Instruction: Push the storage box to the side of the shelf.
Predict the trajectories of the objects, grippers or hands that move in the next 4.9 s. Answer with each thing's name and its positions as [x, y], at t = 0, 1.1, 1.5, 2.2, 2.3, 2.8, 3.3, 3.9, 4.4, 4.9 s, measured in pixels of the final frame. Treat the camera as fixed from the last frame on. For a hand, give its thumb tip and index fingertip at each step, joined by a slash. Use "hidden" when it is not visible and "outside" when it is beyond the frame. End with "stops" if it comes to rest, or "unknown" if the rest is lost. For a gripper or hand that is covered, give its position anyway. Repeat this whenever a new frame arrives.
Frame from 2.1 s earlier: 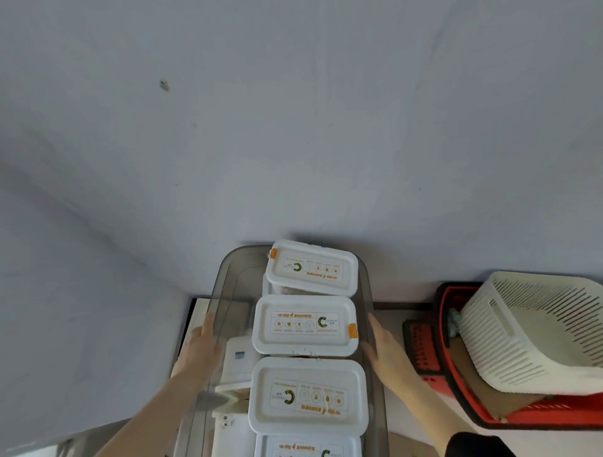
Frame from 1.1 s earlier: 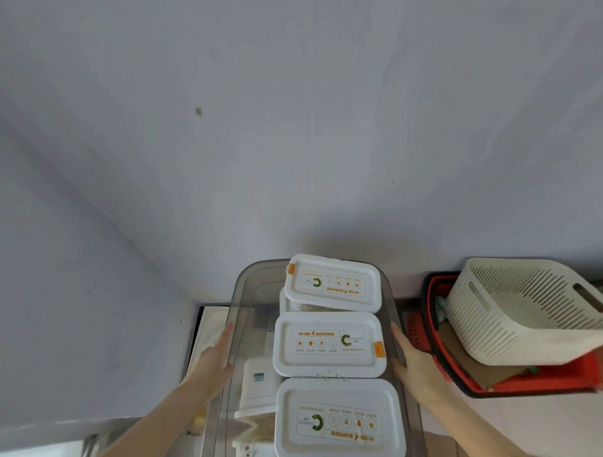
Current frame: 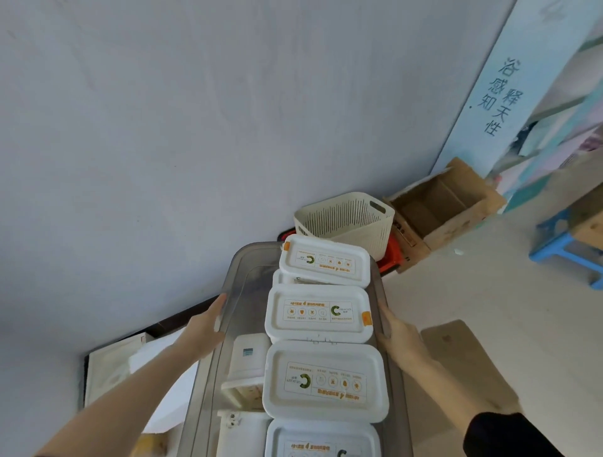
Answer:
translucent gray storage box: [300, 372] [493, 274] [551, 262] outside outside outside outside outside outside outside
white lidded tub with yellow label: [318, 314] [544, 231] outside outside outside outside outside outside outside outside
white lidded tub with yellow label: [325, 382] [532, 280] [600, 267] outside outside outside outside outside outside outside
white lidded tub with yellow label: [322, 443] [520, 310] [590, 290] outside outside outside outside outside outside outside
left hand: [224, 328]/[226, 289] [464, 211]/[462, 184] [532, 200]/[525, 175] outside outside outside outside outside outside outside
right hand: [380, 332]/[379, 292] [592, 263]/outside outside outside outside outside outside outside outside outside

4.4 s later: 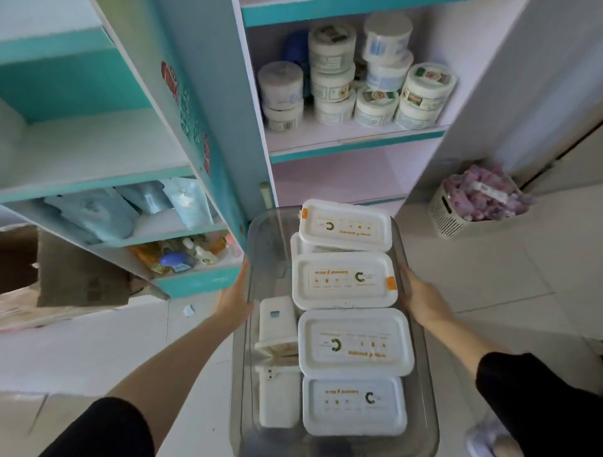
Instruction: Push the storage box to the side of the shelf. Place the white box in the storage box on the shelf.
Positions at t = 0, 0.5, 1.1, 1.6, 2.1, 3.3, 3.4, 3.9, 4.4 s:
white lidded tub with yellow label: [344, 280] [345, 270] [344, 267] [343, 269] [343, 269] [338, 288] [333, 287] [253, 277] outside
white lidded tub with yellow label: [355, 343] [368, 326] [368, 325] [369, 324] [369, 324] [377, 354] [379, 356] [349, 323] [190, 240]
white lidded tub with yellow label: [354, 405] [378, 378] [379, 376] [366, 396] [366, 396] [366, 396] [366, 396] [366, 396] hidden
left hand: [250, 299]/[246, 255] [263, 308]/[250, 272] [273, 304]/[259, 272] [288, 294]/[275, 268] [307, 267]/[306, 251] [308, 269]/[306, 279] [301, 269]/[300, 279] [202, 268]/[212, 278] outside
right hand: [396, 286]/[398, 257] [386, 269]/[385, 242] [398, 272]/[400, 248] [410, 287]/[417, 265] [401, 337]/[418, 323] [396, 369]/[395, 366] [401, 370]/[399, 368] [377, 334]/[373, 331] [205, 224]/[213, 233]

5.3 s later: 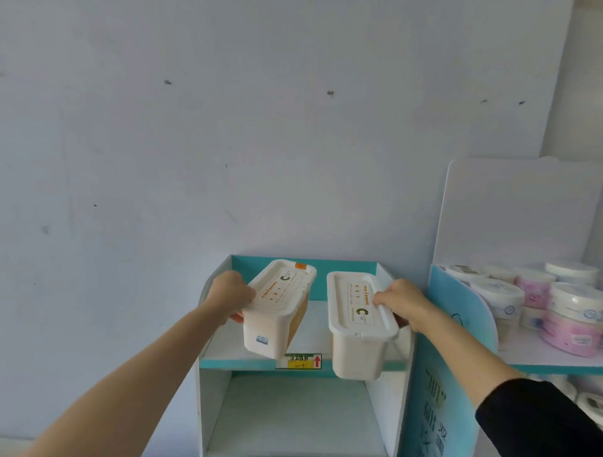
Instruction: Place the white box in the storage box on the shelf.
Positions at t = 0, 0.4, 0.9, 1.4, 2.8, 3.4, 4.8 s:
white lidded tub with yellow label: [278, 307] [275, 296] [269, 301] [266, 299] [267, 283] [266, 281] hidden
white lidded tub with yellow label: [360, 322] [335, 301] [333, 307] [335, 307] [337, 289] stops
left hand: [251, 290]/[250, 293] [248, 286]/[250, 287] [251, 283]/[246, 286] [278, 296]/[279, 287] [272, 285]/[278, 277] [281, 319]/[276, 297] outside
right hand: [373, 300]/[373, 299] [347, 283]/[348, 282] [339, 279]/[347, 286] [317, 300]/[321, 301] [326, 287]/[327, 272] [333, 324]/[340, 301] outside

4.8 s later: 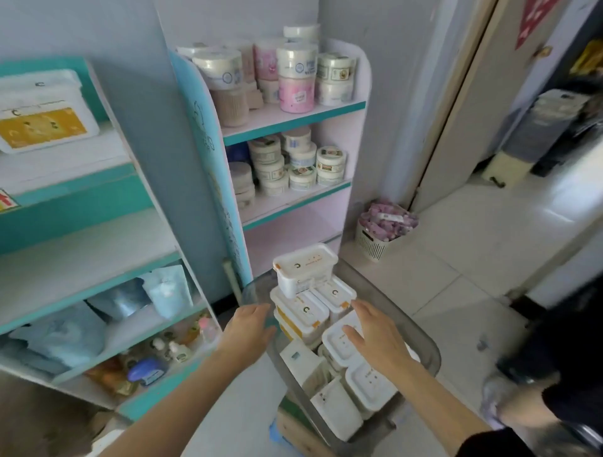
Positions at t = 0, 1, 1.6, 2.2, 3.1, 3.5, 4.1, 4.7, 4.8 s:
white lidded tub with yellow label: [347, 337] [347, 337] [356, 338] [353, 334] [313, 307] [318, 309] [316, 309] [320, 305] [323, 303]
white lidded tub with yellow label: [379, 380] [379, 380] [381, 377] [371, 372] [347, 342] [357, 347] [355, 348] [372, 331] [375, 327]
left hand: [273, 322]/[269, 300] [332, 323]/[328, 314] [344, 330]/[342, 315] [340, 319]/[339, 315] [300, 299]/[299, 299] [305, 301]/[299, 295] [304, 300]/[300, 294] [305, 299]/[305, 297] [305, 297]/[307, 295]
right hand: [344, 322]/[351, 296] [378, 347]/[390, 339] [377, 369]/[398, 366] [377, 369]/[399, 356] [364, 341]/[367, 317] [364, 349]/[368, 339] [363, 349]/[362, 344] [389, 334]/[383, 326] [392, 332]/[386, 323]

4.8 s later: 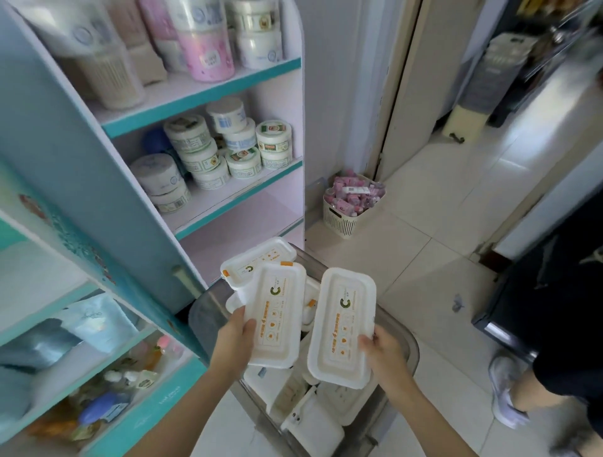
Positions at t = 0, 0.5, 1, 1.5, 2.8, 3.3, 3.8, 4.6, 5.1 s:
white lidded tub with yellow label: [276, 314] [214, 358] outside outside outside outside outside outside outside
white lidded tub with yellow label: [342, 326] [299, 337] [128, 356] outside outside outside outside outside outside
left hand: [251, 315]/[255, 310] [177, 357]/[189, 344] outside outside outside outside outside outside outside
right hand: [360, 337]/[351, 327] [325, 339]/[313, 335] [166, 344]/[159, 349] outside outside outside outside outside outside

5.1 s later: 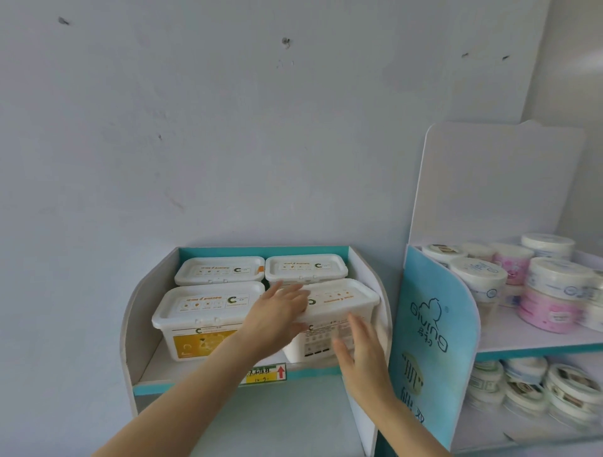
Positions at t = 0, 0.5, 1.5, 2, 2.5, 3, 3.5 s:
white lidded tub with yellow label: [330, 318] [325, 327] [327, 328] [303, 324] [314, 315] stops
left hand: [311, 317]/[311, 296] [361, 313]/[343, 303] [310, 326]/[311, 288] [304, 320]/[303, 290] [295, 318]/[295, 297] [309, 342]/[309, 302] outside/[336, 433]
right hand: [335, 331]/[342, 308] [346, 312]/[333, 303] [337, 326]/[342, 289] [332, 323]/[331, 287] [346, 318]/[341, 299] [352, 343]/[355, 304] outside/[421, 441]

